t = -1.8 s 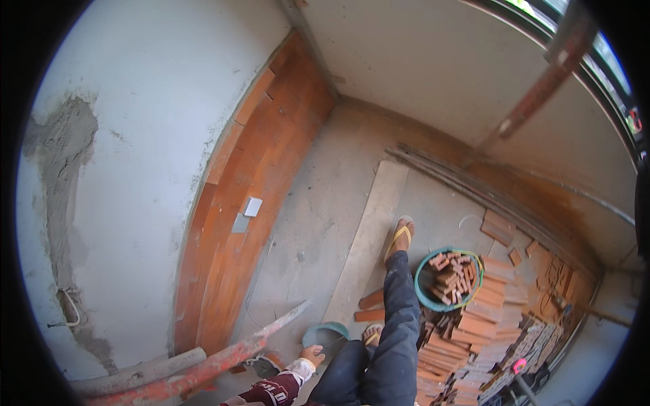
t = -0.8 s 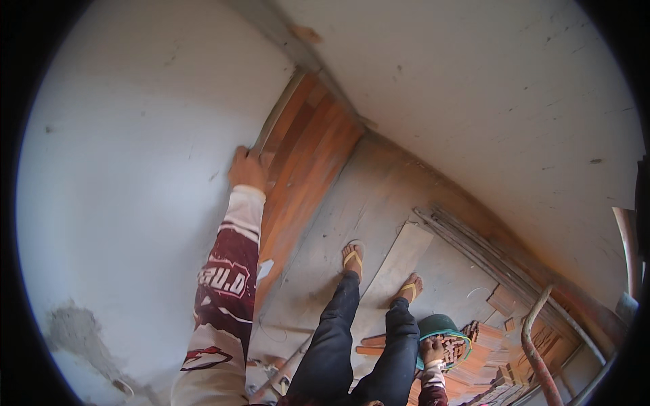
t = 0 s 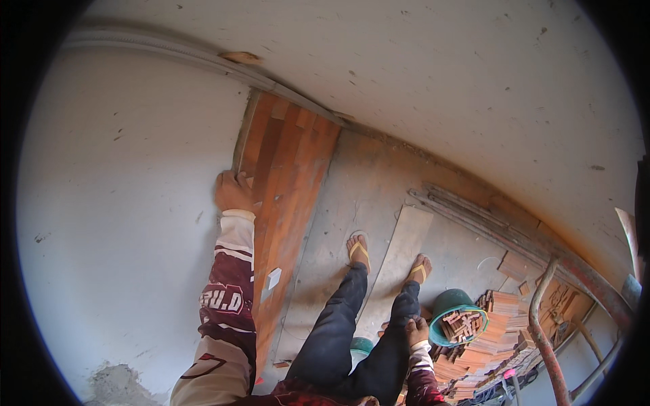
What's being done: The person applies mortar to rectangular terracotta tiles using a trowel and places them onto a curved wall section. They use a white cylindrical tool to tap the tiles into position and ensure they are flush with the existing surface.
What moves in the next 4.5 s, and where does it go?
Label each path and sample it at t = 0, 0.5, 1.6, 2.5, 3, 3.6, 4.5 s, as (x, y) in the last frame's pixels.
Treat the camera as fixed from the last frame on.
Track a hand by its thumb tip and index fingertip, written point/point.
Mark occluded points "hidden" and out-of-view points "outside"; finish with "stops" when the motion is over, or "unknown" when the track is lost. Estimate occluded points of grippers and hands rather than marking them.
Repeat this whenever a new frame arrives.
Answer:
left hand: (241, 173)/(237, 176) (244, 177)/(233, 178) (375, 350)/(359, 343) (389, 348)/(375, 337) (386, 348)/(372, 333) (364, 330)/(362, 333) (379, 336)/(368, 334)
right hand: (410, 320)/(411, 318) (418, 335)/(420, 332) (426, 348)/(430, 344) (427, 348)/(435, 347) (429, 334)/(436, 327) (438, 327)/(442, 322) (429, 336)/(441, 312)

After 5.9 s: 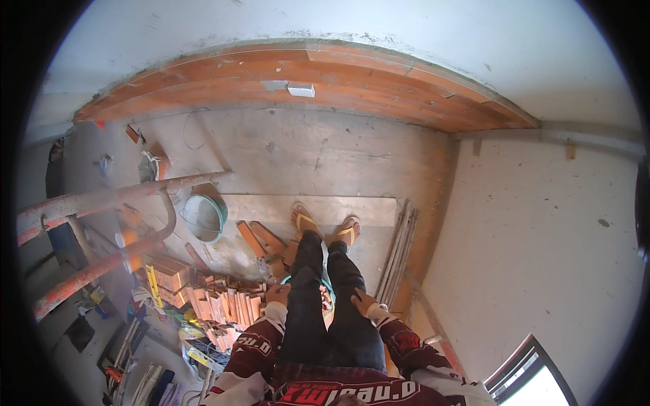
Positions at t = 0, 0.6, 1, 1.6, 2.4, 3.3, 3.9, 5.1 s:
left hand: (288, 286)/(285, 285) (284, 292)/(282, 293) (277, 286)/(277, 291) (307, 294)/(291, 274) (316, 293)/(308, 281) (307, 277)/(302, 276) (305, 271)/(304, 271) (307, 287)/(302, 285)
right hand: (351, 297)/(357, 287) (355, 284)/(360, 279) (351, 290)/(355, 284) (331, 316)/(343, 296) (351, 301)/(353, 294) (355, 290)/(359, 287) (365, 290)/(369, 287) (366, 275)/(371, 269)

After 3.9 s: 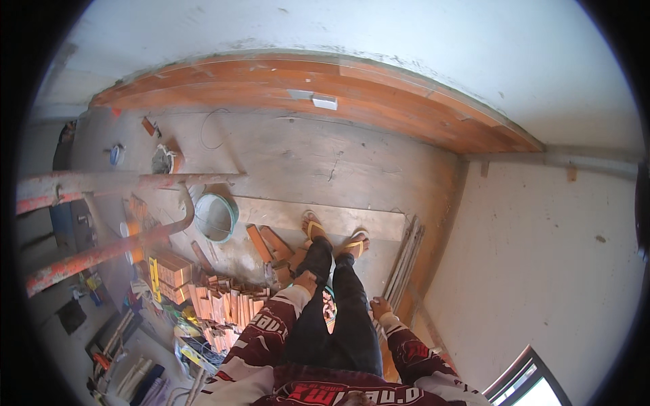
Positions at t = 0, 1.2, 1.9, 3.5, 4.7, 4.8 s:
left hand: (313, 278)/(312, 277) (315, 292)/(309, 290) (317, 293)/(312, 292) (308, 292)/(303, 290) (292, 322)/(298, 324) (287, 322)/(292, 324)
right hand: (370, 300)/(374, 297) (373, 285)/(377, 280) (375, 284)/(379, 279) (373, 286)/(376, 281) (145, 250)/(138, 216) (141, 260)/(135, 231)

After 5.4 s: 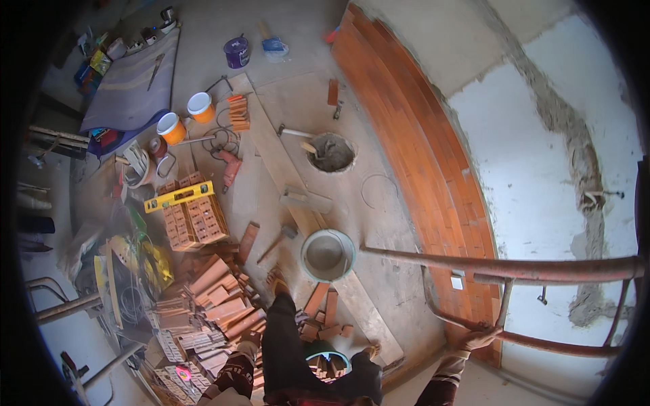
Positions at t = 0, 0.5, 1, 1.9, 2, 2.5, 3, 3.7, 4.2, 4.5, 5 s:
left hand: (258, 334)/(255, 335) (228, 315)/(232, 318) (217, 316)/(223, 319) (183, 160)/(188, 164) (180, 152)/(183, 155) (220, 105)/(219, 110) (251, 33)/(250, 35) (263, 8)/(263, 10) outside outside outside
right hand: (501, 328)/(491, 322) (502, 327)/(495, 327) (495, 323)/(485, 328) (313, 150)/(317, 150) (323, 111)/(327, 110) (328, 200)/(333, 203) (304, 72)/(308, 84) (307, 67)/(311, 79) (298, 32)/(297, 44) (267, 23)/(264, 31) (234, 8)/(231, 14)

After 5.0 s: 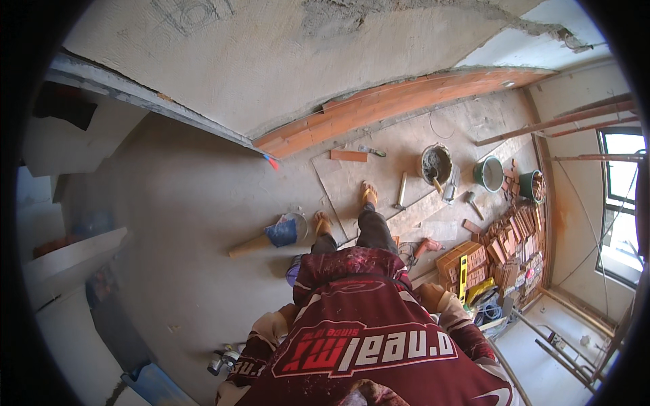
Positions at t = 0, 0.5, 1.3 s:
left hand: (311, 325)/(305, 324) (285, 336)/(281, 334) (298, 266)/(293, 266)
right hand: (413, 301)/(413, 300) (398, 316)/(396, 310) (380, 264)/(381, 252)

